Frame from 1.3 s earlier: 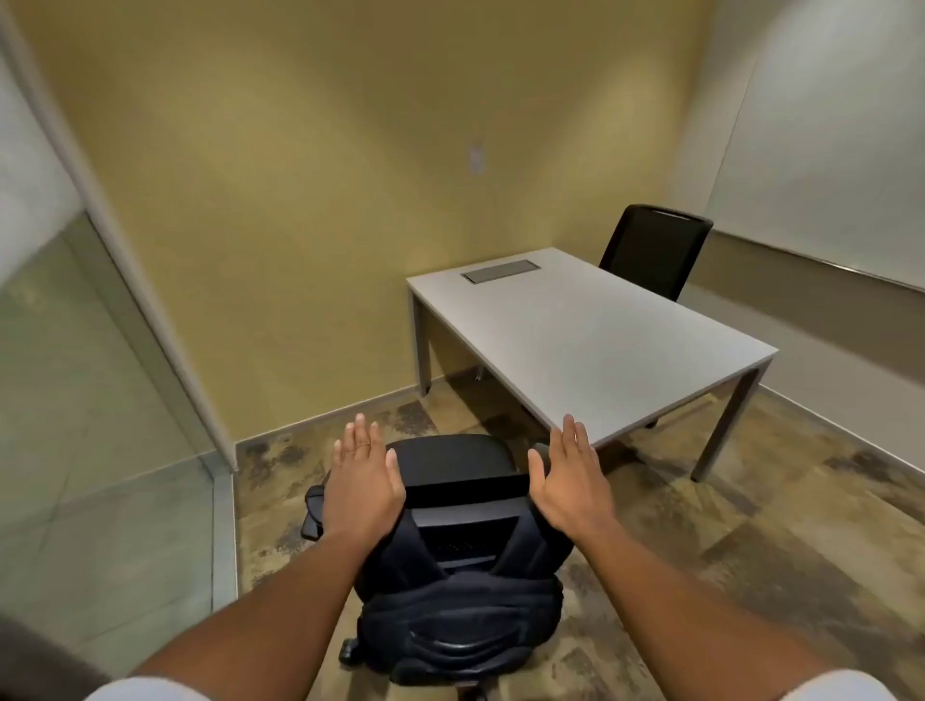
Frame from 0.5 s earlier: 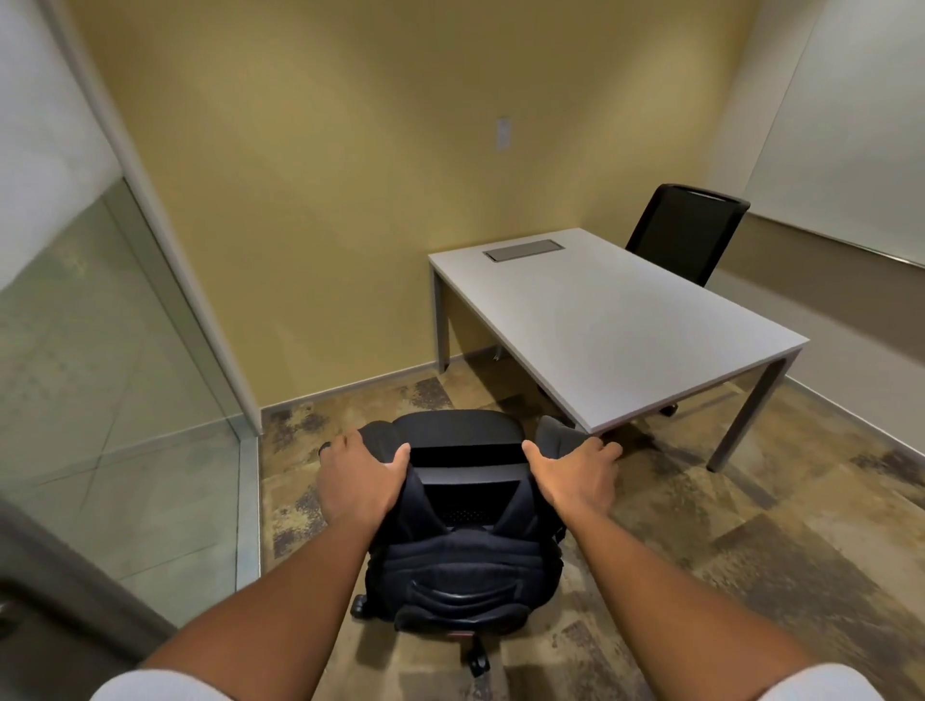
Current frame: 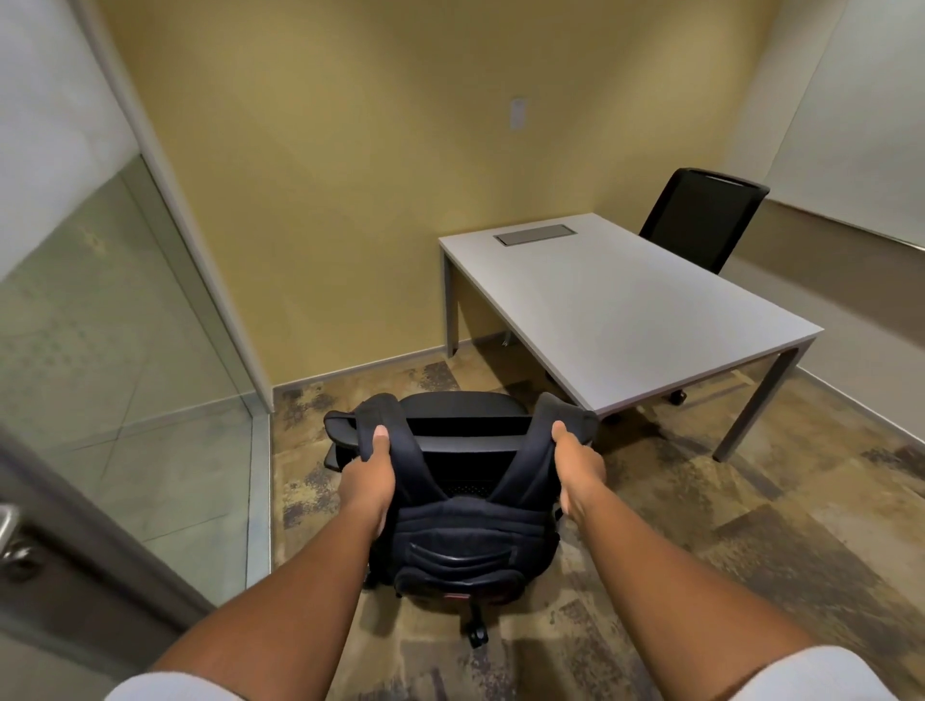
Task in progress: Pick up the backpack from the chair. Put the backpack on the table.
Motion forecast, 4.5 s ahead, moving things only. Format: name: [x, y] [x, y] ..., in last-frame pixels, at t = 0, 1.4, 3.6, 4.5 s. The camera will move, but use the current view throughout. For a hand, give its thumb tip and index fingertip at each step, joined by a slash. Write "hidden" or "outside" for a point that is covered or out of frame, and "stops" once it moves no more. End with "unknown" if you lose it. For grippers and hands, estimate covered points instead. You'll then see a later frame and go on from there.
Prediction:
black backpack with red logo: [465, 539] [449, 554] [200, 658] [89, 448]
left hand: [377, 425]/[373, 464] [365, 387]/[373, 413] outside outside
right hand: [560, 423]/[575, 451] [606, 441]/[601, 455] [326, 116]/[316, 104] [358, 123]/[305, 194]

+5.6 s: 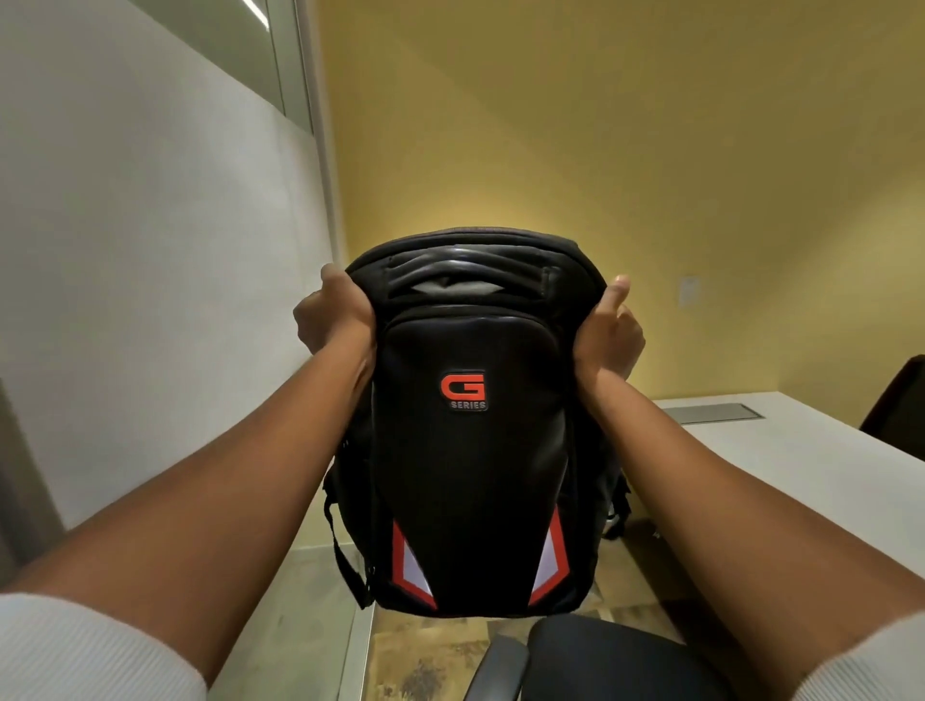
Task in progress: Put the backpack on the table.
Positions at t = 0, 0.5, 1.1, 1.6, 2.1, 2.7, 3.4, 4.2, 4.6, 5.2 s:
black backpack with red logo: [470, 431] [476, 402] [486, 383] [502, 357] [537, 340] [577, 327] [646, 337] [669, 356] stops
left hand: [333, 277]/[354, 290] [380, 290]/[393, 305] [412, 291]/[423, 304] [449, 280]/[457, 292] [491, 275]/[499, 286] [541, 272]/[544, 282] [609, 289]/[610, 294] [633, 324]/[638, 321] [632, 324]/[639, 329] [636, 323]/[648, 331]
right hand: [631, 277]/[593, 299] [591, 297]/[567, 321] [583, 299]/[563, 317] [582, 297]/[570, 311] [607, 290]/[593, 300] [640, 287]/[628, 294] [702, 297]/[693, 301] [710, 324]/[702, 321] [710, 327]/[700, 333] [721, 329]/[712, 338]

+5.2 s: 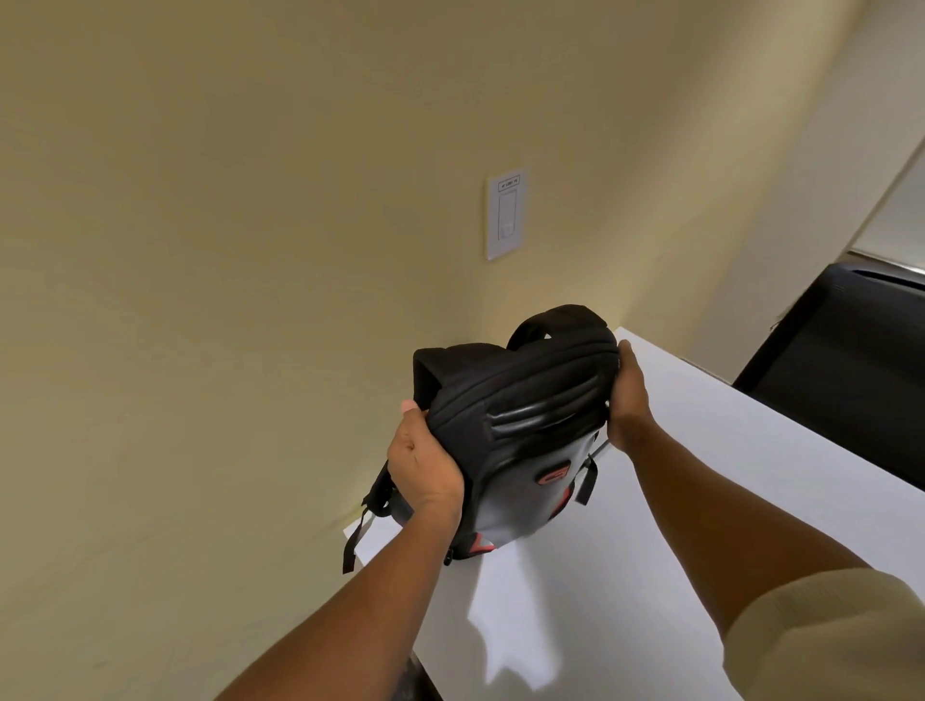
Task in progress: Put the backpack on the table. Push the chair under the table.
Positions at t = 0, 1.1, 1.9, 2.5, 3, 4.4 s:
left hand: [404, 403]/[451, 430] [377, 580]/[391, 510] outside unknown
right hand: [621, 344]/[590, 351] [541, 617]/[597, 551] unknown

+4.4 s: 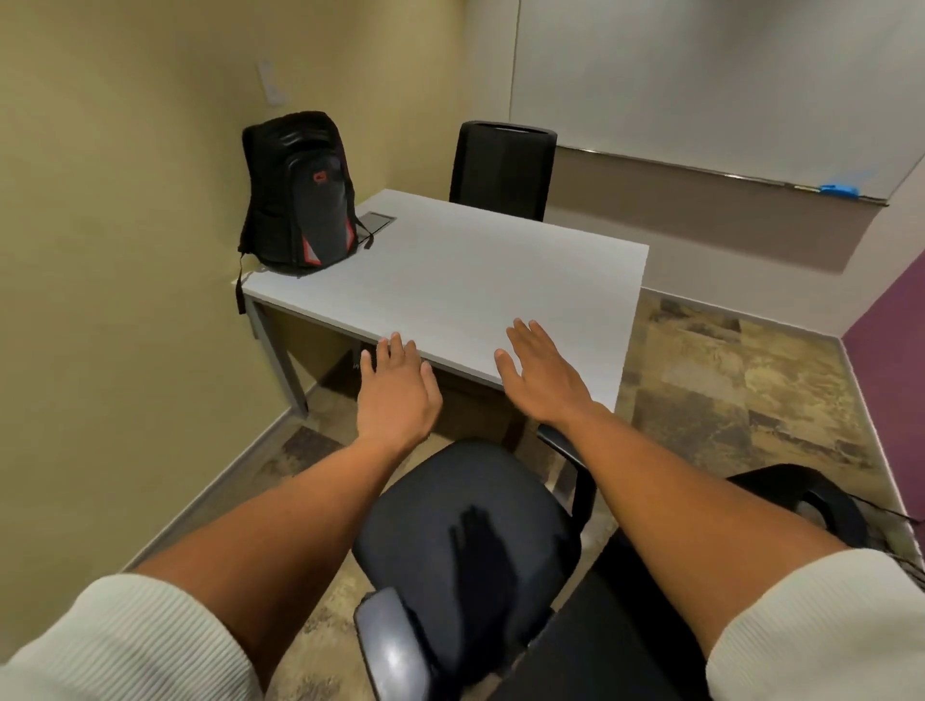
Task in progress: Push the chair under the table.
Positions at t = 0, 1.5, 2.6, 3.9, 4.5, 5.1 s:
black wheeled office chair: [499, 585] [499, 585] [773, 659] [491, 538] [383, 489] [333, 435]
left hand: [424, 363]/[408, 341] [622, 585]/[568, 558] [682, 642]/[605, 625] [379, 515]/[335, 492] [295, 449]/[284, 439] [245, 398]/[232, 380]
right hand: [499, 353]/[511, 325] [692, 494]/[651, 456] [789, 514]/[784, 537] [516, 455]/[516, 460] [420, 416]/[446, 453] [359, 381]/[389, 380]

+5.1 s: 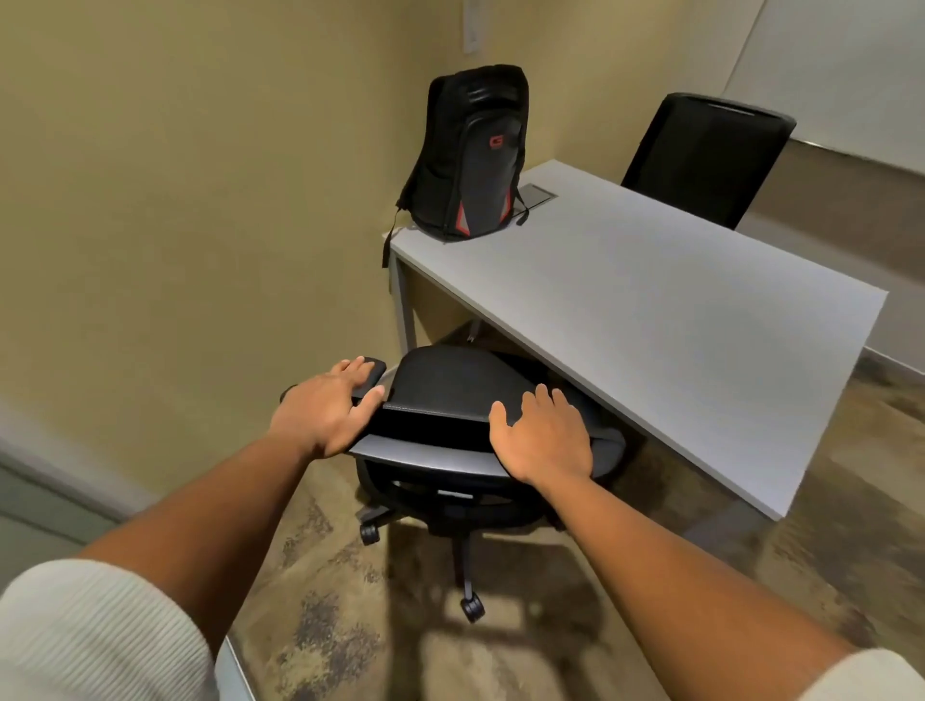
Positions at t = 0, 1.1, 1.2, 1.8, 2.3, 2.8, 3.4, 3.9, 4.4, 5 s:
black wheeled office chair: [455, 452] [384, 401] [378, 401] [341, 368] [329, 344] [365, 318] [408, 300] [432, 290] [447, 284] [456, 278]
left hand: [379, 386]/[370, 358] [332, 326]/[341, 300] [328, 323]/[339, 297] [311, 292]/[330, 272] [312, 263]/[333, 243] [352, 238]/[370, 221] [409, 219]/[422, 206] [434, 213]/[446, 203] [451, 209]/[463, 196] [461, 203]/[471, 189]
right hand: [500, 404]/[529, 404] [436, 371]/[480, 376] [432, 370]/[475, 376] [384, 347]/[433, 362] [381, 331]/[429, 346] [413, 302]/[457, 322] [470, 275]/[512, 291] [498, 258]/[539, 275] [521, 252]/[558, 266] [531, 245]/[566, 259]

